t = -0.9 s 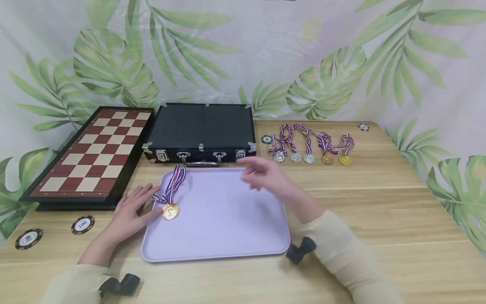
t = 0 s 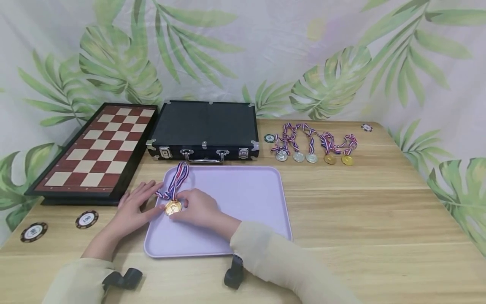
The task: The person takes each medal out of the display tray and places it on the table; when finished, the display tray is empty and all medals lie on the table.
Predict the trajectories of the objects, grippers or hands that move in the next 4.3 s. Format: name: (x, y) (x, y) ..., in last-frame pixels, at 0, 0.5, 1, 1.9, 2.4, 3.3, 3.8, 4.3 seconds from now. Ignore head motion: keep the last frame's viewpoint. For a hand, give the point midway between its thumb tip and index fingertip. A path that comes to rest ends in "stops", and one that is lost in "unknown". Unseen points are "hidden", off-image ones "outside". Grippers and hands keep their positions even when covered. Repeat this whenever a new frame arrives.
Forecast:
bronze-gold medal with striped ribbon: (173, 208) (174, 205) (180, 203) (249, 179) (347, 139) (406, 101) (377, 134) (370, 161)
right hand: (166, 206) (166, 203) (173, 201) (242, 178) (337, 139) (394, 99) (368, 133) (359, 159)

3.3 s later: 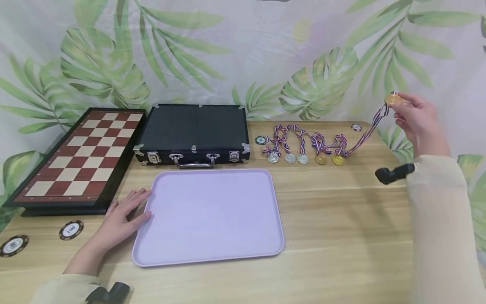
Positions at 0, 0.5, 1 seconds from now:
bronze-gold medal with striped ribbon: (393, 101) (366, 134) (359, 160)
right hand: (380, 99) (357, 133) (349, 159)

